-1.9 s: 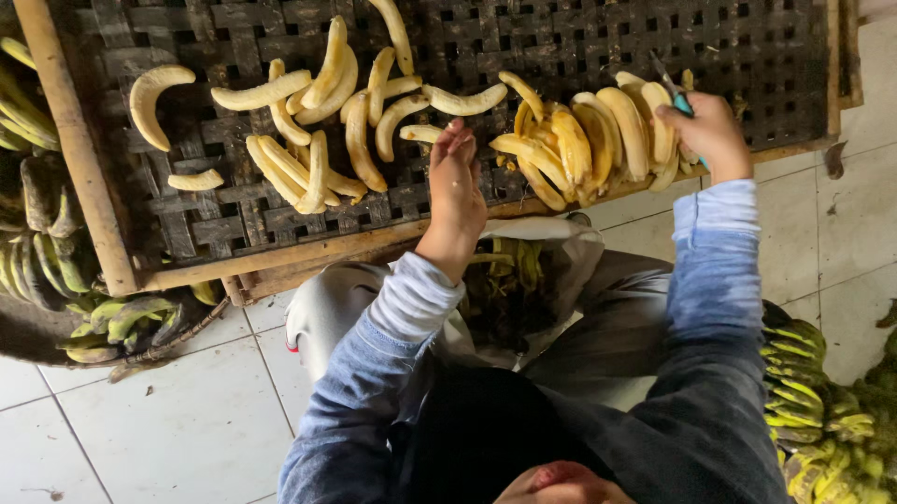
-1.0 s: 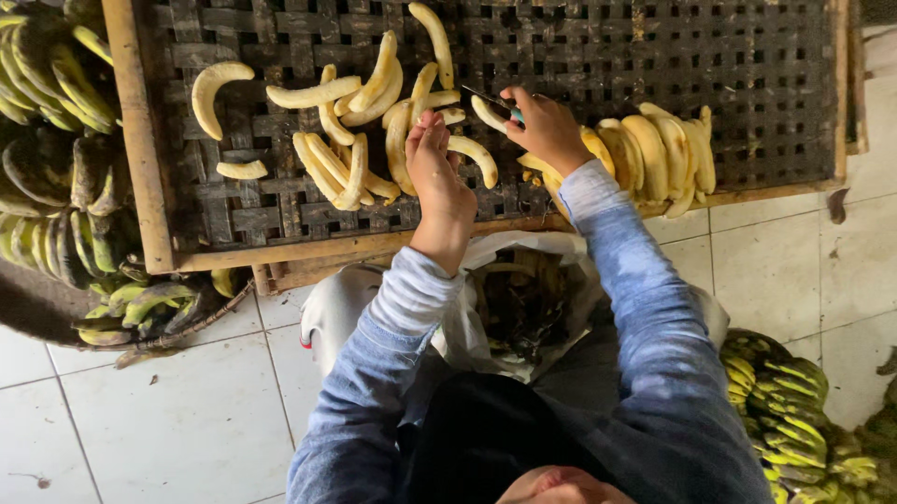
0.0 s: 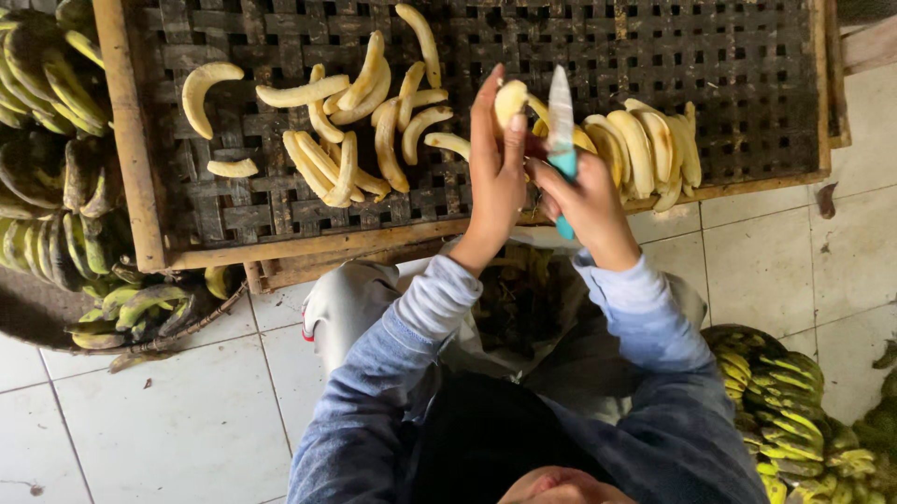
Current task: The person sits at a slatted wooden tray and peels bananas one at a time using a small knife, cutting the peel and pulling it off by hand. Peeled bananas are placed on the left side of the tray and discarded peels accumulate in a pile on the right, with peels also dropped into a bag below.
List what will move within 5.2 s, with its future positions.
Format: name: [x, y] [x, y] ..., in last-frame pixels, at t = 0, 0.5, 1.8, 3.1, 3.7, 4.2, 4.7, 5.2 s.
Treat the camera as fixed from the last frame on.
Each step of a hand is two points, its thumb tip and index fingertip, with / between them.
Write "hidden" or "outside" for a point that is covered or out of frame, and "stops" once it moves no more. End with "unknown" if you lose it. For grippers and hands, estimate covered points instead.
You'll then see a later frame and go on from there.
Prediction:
small knife with teal handle: [562, 143] [517, 228] [507, 196] [582, 176] [583, 248] [554, 317] [587, 245] [561, 236]
peeled banana: [512, 109] [462, 150] [503, 202] [528, 217] [519, 202] [479, 173] [467, 173] [529, 226]
left hand: [516, 119]/[498, 77] [411, 101]/[430, 69] [468, 120]/[484, 129] [507, 130]/[583, 156] [500, 131]/[552, 149] [440, 110]/[502, 104] [436, 116]/[479, 105] [508, 165]/[543, 179]
right hand: [537, 165]/[528, 160] [528, 240]/[520, 201] [523, 209]/[522, 174] [567, 179]/[580, 165] [578, 243]/[582, 237] [553, 337]/[534, 334] [584, 248]/[589, 216] [555, 233]/[547, 208]

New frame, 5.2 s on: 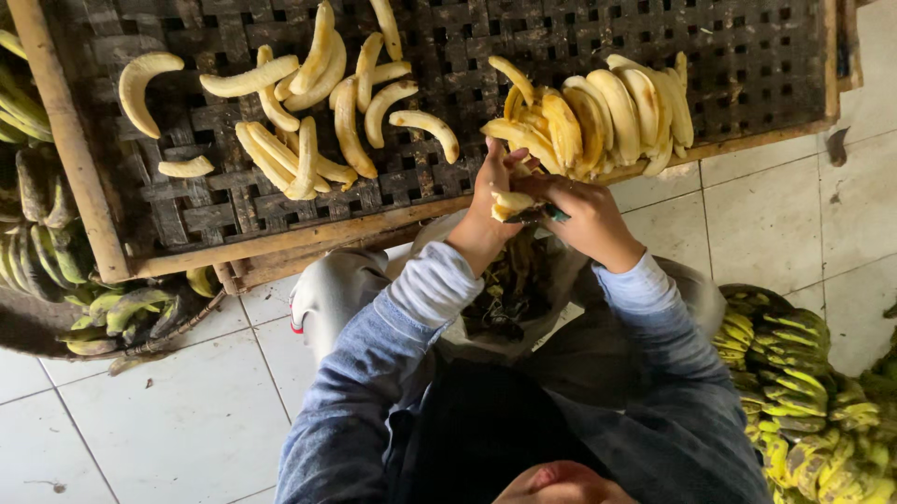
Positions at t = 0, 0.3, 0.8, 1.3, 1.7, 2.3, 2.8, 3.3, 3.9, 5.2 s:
small knife with teal handle: [544, 211] [570, 181] [641, 102] [444, 128] [566, 108] [504, 185] [506, 185] [496, 176] hidden [563, 184]
peeled banana: [513, 202] [527, 187] [641, 85] hidden hidden hidden hidden hidden hidden hidden
peeled banana: [429, 127] [429, 127] [429, 127] [385, 121] [476, 122] [427, 24] hidden hidden [453, 137] [513, 170]
left hand: [489, 137]/[528, 150] [500, 152]/[536, 154] [398, 101]/[411, 85] [350, 92]/[365, 75] [495, 91]/[491, 67] [368, 80]/[381, 49] [371, 83]/[389, 48] [396, 82]/[419, 69] [459, 97]/[483, 98] [467, 115]/[500, 121]
right hand: [538, 208]/[527, 183] [550, 193]/[553, 170] [608, 114]/[644, 95] [432, 127]/[450, 111] [532, 120]/[527, 131] [515, 198]/[501, 158] [516, 196]/[501, 162] [507, 190]/[500, 151] [512, 167]/[508, 122] [542, 190]/[550, 165]

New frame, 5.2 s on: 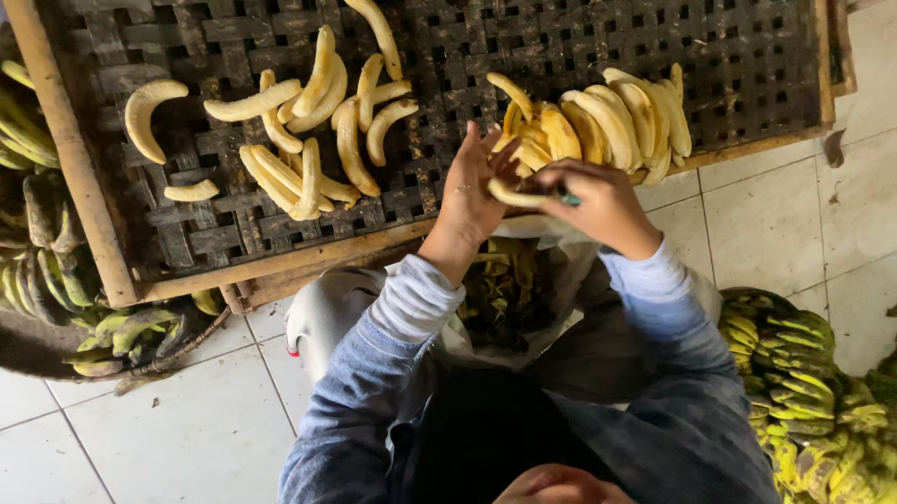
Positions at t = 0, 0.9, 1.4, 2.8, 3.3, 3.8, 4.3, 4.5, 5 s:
small knife with teal handle: [563, 196] [412, 13] outside [493, 210] [518, 196] [545, 182] [574, 167] [532, 214] [706, 86]
peeled banana: [378, 31] [378, 31] [406, 31] [434, 150] [476, 172] [493, 187] [509, 190] [502, 224] [677, 108]
left hand: [466, 130]/[499, 134] [307, 111]/[318, 96] [354, 102]/[362, 91] [374, 109]/[394, 95] [431, 119]/[452, 118] [475, 130]/[493, 129] [462, 114]/[545, 101] [464, 129]/[545, 129] [463, 128]/[475, 128]
right hand: [543, 201]/[550, 177] [379, 18]/[407, 18] outside [505, 221]/[497, 182] [507, 200]/[498, 161] [513, 173]/[506, 140] [529, 180]/[556, 117] [515, 224]/[510, 194] [672, 97]/[681, 94]

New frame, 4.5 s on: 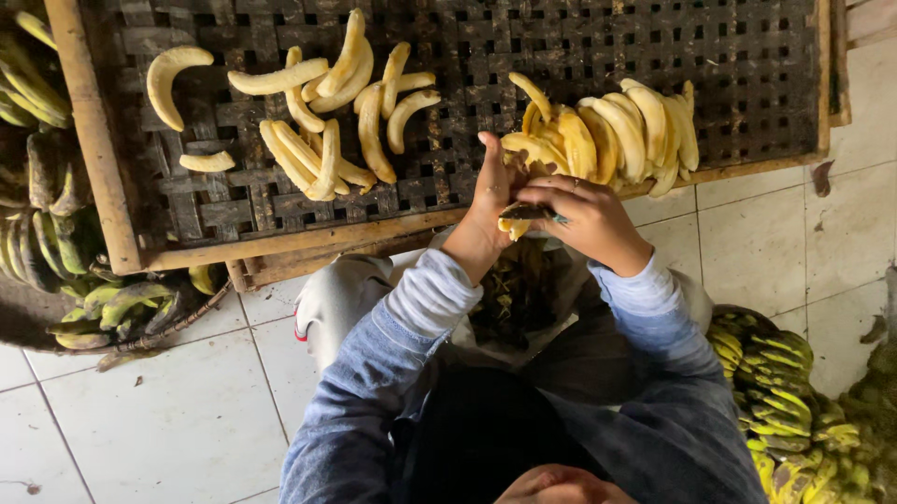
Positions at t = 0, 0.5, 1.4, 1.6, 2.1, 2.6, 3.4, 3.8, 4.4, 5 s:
small knife with teal handle: [544, 213] [715, 105] [419, 110] [432, 114] [463, 110] [542, 167] [504, 192] [515, 194] hidden hidden
peeled banana: [516, 220] [687, 124] hidden hidden hidden hidden hidden hidden hidden hidden
peeled banana: [404, 112] [404, 112] [404, 112] [404, 112] [425, 117] [484, 150] [445, 139] [453, 145] [480, 148] [500, 169]
left hand: [482, 124]/[560, 132] [479, 124]/[488, 126] [305, 97]/[306, 80] [307, 103]/[312, 87] [376, 92]/[380, 85] [465, 97]/[451, 62] [397, 111]/[420, 90] [391, 111]/[418, 78] [428, 102]/[453, 94] [484, 110]/[506, 114]
right hand: [526, 221]/[524, 192] [682, 112]/[690, 110] [422, 115]/[413, 85] [421, 127]/[416, 95] [451, 120]/[457, 96] [536, 171]/[525, 172] [516, 201]/[509, 166] [525, 200]/[517, 166] [518, 179]/[506, 140] [527, 163]/[516, 120]

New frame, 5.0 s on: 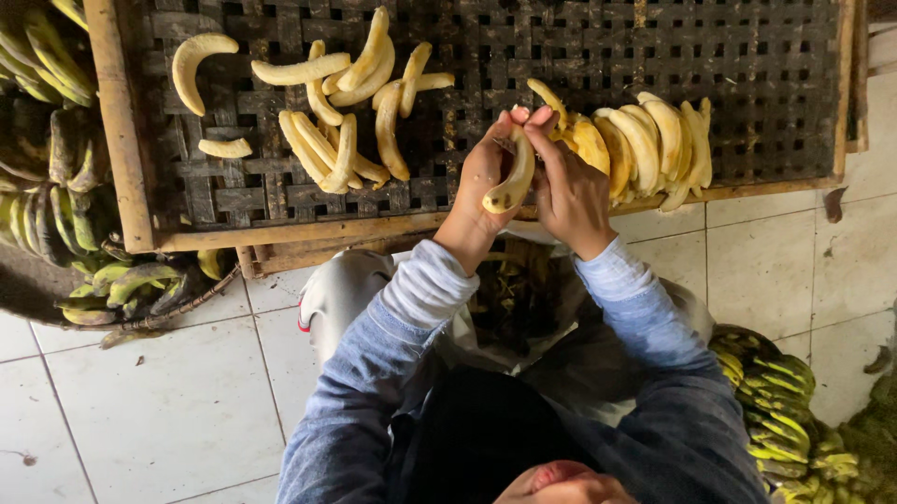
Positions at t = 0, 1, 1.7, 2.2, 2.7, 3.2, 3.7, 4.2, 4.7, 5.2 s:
small knife with teal handle: hidden [562, 203] [725, 120] [448, 74] [532, 92] [552, 201] [515, 207] [500, 176] hidden hidden
peeled banana: [517, 172] [526, 199] [699, 150] hidden hidden hidden hidden hidden hidden hidden
peeled banana: [412, 74] [412, 74] [412, 74] [412, 74] [499, 82] [478, 123] [473, 123] [498, 147] [522, 176] [533, 176]
left hand: [502, 113]/[523, 118] [502, 138]/[570, 158] [432, 116]/[447, 103] [312, 93]/[317, 70] [432, 95]/[422, 83] [413, 99]/[448, 74] [408, 93]/[435, 89] [450, 105]/[474, 107] [506, 115]/[524, 128] [512, 125]/[554, 118]
right hand: [542, 168]/[534, 125] [548, 210]/[552, 184] [688, 132]/[697, 122] [437, 84]/[424, 45] [501, 104]/[511, 104] [536, 208]/[536, 168] [527, 220]/[520, 178] [528, 193]/[521, 153] [547, 170]/[541, 133] [562, 155]/[577, 114]

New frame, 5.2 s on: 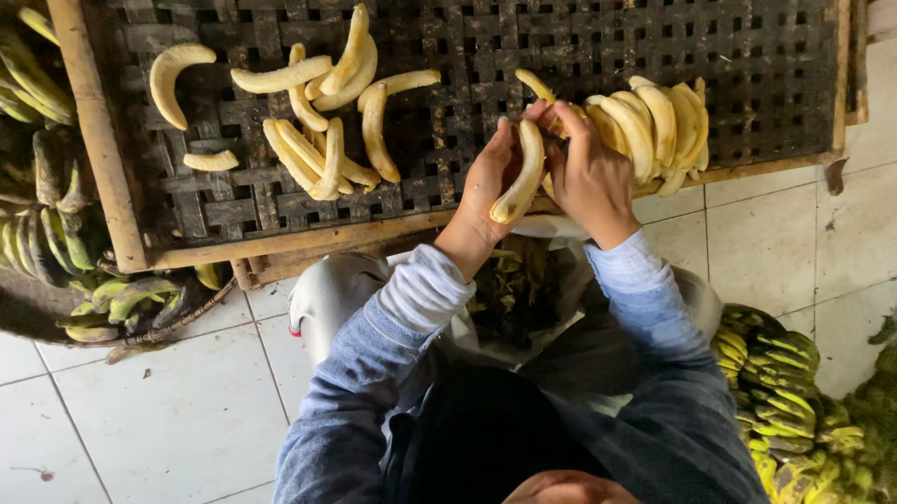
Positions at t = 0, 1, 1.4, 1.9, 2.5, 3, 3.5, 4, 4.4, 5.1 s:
small knife with teal handle: hidden [530, 149] [409, 77] [535, 113] [503, 195] [495, 188] [500, 160] [504, 135] [506, 118] [582, 162]
peeled banana: [524, 172] [519, 152] hidden hidden hidden hidden hidden hidden hidden hidden
peeled banana: [404, 81] [404, 81] [385, 91] [487, 111] [435, 124] [458, 133] [494, 149] [511, 169] [516, 172] [520, 171]
left hand: [501, 118]/[544, 108] [390, 110]/[398, 98] [319, 100]/[323, 79] [469, 83]/[440, 69] [371, 77]/[395, 66] [405, 84]/[427, 81] [461, 96]/[478, 92] [483, 115]/[500, 114] [491, 113]/[529, 97] [501, 109]/[549, 125]
right hand: [554, 146]/[567, 104] [523, 162]/[539, 131] [394, 93]/[396, 57] [508, 126]/[508, 134] [516, 198]/[502, 156] [511, 194]/[503, 149] [520, 174]/[513, 134] [513, 161]/[516, 119] [532, 138]/[543, 97] [561, 171]/[559, 136]

